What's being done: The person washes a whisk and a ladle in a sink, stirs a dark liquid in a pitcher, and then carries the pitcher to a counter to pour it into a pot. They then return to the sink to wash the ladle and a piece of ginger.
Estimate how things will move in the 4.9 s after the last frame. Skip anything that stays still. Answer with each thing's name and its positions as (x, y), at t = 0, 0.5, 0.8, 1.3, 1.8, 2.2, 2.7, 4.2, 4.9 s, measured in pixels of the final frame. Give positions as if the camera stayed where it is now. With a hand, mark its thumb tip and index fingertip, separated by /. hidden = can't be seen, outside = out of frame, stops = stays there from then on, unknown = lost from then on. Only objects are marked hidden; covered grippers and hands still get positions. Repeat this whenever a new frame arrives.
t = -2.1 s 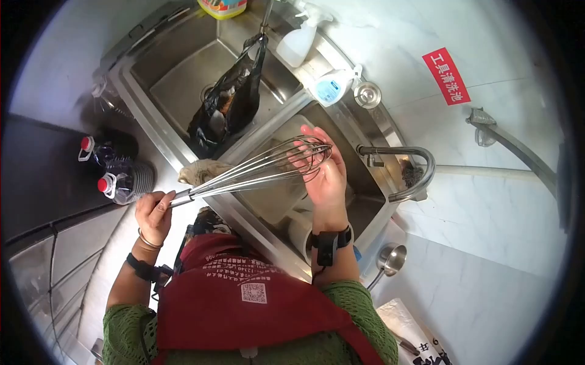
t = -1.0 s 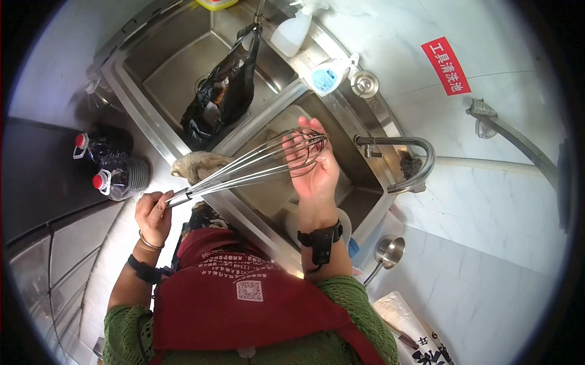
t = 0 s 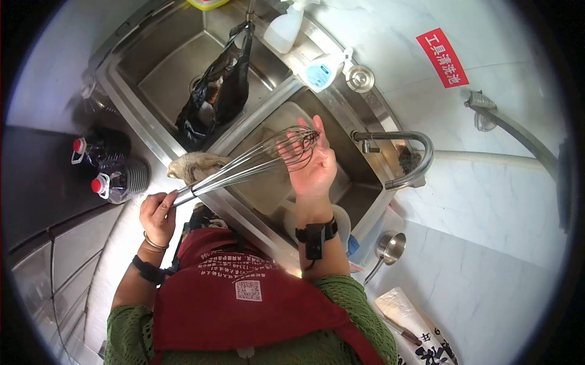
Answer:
metal wire whisk: (239, 168) (237, 165) (238, 167) (243, 167) (239, 154) (253, 164) (251, 156) (286, 196) (298, 191)
left hand: (169, 205)/(175, 192) (171, 204)/(177, 191) (172, 202)/(180, 192) (182, 205)/(190, 194) (191, 201)/(191, 186) (211, 213)/(209, 194) (215, 209)/(212, 190) (246, 228)/(242, 220) (246, 219)/(255, 204)
right hand: (317, 148)/(315, 118) (309, 145)/(302, 143) (298, 147)/(295, 145) (306, 142)/(304, 142) (324, 150)/(314, 151) (331, 158)/(326, 162) (265, 183)/(266, 182) (327, 183)/(326, 180) (348, 174)/(339, 169)

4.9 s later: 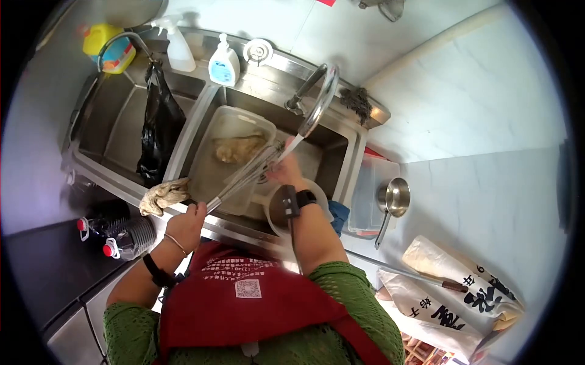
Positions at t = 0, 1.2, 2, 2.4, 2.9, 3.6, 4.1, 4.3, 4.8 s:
metal wire whisk: (239, 180) (244, 177) (233, 176) (294, 193) (365, 260) (296, 214) (302, 214) (309, 209) (302, 207)
left hand: (199, 223)/(200, 208) (218, 217)/(214, 202) (230, 193)/(237, 199) (304, 206)/(319, 213) (257, 209)/(257, 198) (265, 207)/(263, 198) (263, 207)/(263, 198) (262, 209)/(264, 196) (237, 195)/(236, 185)
right hand: (287, 142)/(280, 142) (298, 125)/(310, 117) (314, 163)/(315, 147) (298, 236)/(299, 225) (396, 271)/(397, 268) (291, 218)/(293, 212) (304, 209)/(306, 208) (310, 205)/(312, 205) (308, 206)/(308, 207)

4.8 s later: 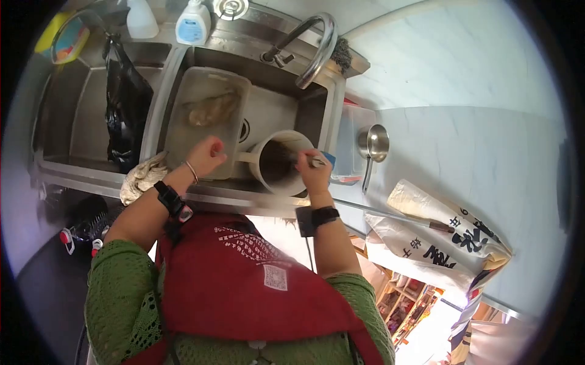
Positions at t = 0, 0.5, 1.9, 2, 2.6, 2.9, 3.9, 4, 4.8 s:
metal wire whisk: (294, 161) (287, 160) (307, 188) (314, 183) (323, 174) (323, 180) (311, 185) (316, 187) (316, 175)
translucent plastic pitcher: (283, 162) (282, 163) (297, 169) stops
left hand: (223, 158)/(220, 148) (236, 167)/(235, 155) (262, 171)/(257, 163) (262, 172)/(256, 163) (263, 169)/(259, 161) (263, 169)/(259, 162) (258, 163)/(259, 159) (259, 165)/(259, 159) (259, 169)/(258, 162)
right hand: (300, 159)/(301, 160) (293, 160)/(293, 162) (318, 187)/(315, 188) (315, 184)/(316, 181) (336, 180)/(335, 177) (335, 181)/(335, 178) (327, 200)/(325, 197) (335, 194)/(334, 190) (323, 181)/(323, 175)

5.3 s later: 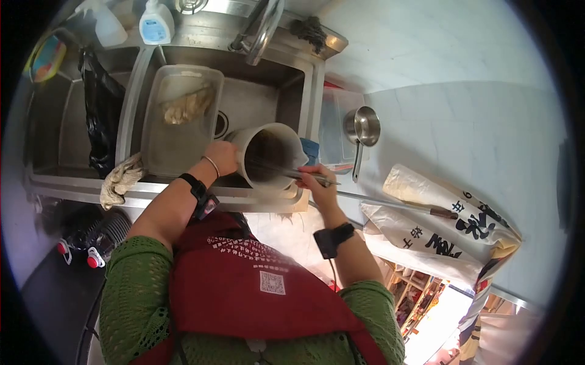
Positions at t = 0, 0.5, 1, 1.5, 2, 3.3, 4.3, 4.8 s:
metal wire whisk: (289, 172) (273, 153) (276, 158) (273, 142) (256, 146) (282, 165) (270, 143) (263, 126)
translucent plastic pitcher: (269, 156) (260, 150) (258, 148) (256, 146) (259, 144) (263, 146) (254, 132) (257, 132)
right hand: (303, 176)/(302, 172) (274, 152)/(277, 151) (279, 152)/(283, 153) (271, 141)/(276, 142) (256, 143)/(259, 146) (305, 185)/(298, 168) (284, 157)/(279, 146) (281, 139)/(274, 130)

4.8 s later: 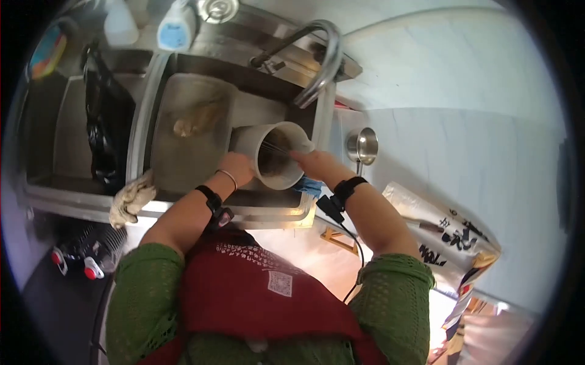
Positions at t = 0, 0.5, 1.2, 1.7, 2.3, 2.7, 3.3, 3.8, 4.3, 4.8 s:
metal wire whisk: (284, 151) (283, 165) (296, 157) (285, 151) (282, 189) (285, 192) (278, 188) (281, 197) (302, 176) (303, 194)
translucent plastic pitcher: (274, 154) (275, 156) (275, 149) (275, 156) (271, 158) (269, 159) (271, 163) (276, 170) (279, 168) (278, 174)
left hand: (251, 174)/(244, 169) (251, 176)/(244, 169) (253, 170)/(246, 166) (251, 176)/(243, 171) (253, 181)/(247, 174) (247, 183)/(244, 177) (247, 188)/(244, 181) (248, 184)/(244, 180) (249, 173)/(246, 169) (248, 179)/(244, 171)
right hand: (302, 166)/(294, 156) (301, 175)/(288, 168) (308, 170)/(305, 169) (307, 162)/(297, 155) (288, 197)/(282, 184) (300, 205)/(293, 189) (296, 209)/(285, 192) (290, 211)/(284, 197) (334, 196)/(319, 183) (331, 219)/(317, 202)

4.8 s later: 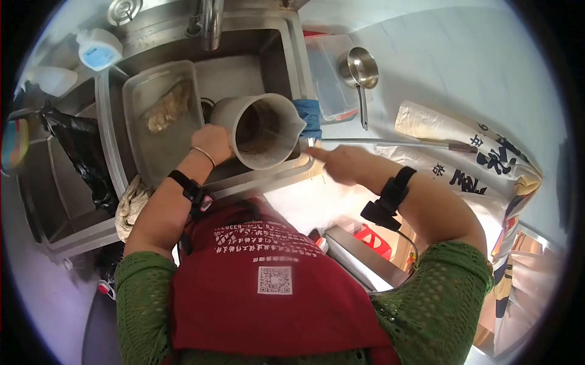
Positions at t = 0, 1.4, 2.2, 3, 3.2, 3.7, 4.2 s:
metal wire whisk: (291, 143) (261, 143) (254, 136) (249, 114) (228, 130) (248, 134) (236, 125)
translucent plastic pitcher: (260, 130) (253, 120) (239, 115) (239, 114) (240, 115) (241, 113) (242, 107)
left hand: (227, 146)/(222, 140) (228, 140)/(218, 140) (218, 146)/(211, 145) (220, 150)/(213, 146) (221, 148)/(215, 142) (223, 148)/(217, 142) (223, 141)/(217, 137)
right hand: (331, 163)/(310, 147) (292, 146)/(271, 140) (278, 139)/(272, 135) (261, 122)/(258, 115) (240, 134)/(233, 127) (267, 139)/(255, 134) (256, 121)/(243, 114)

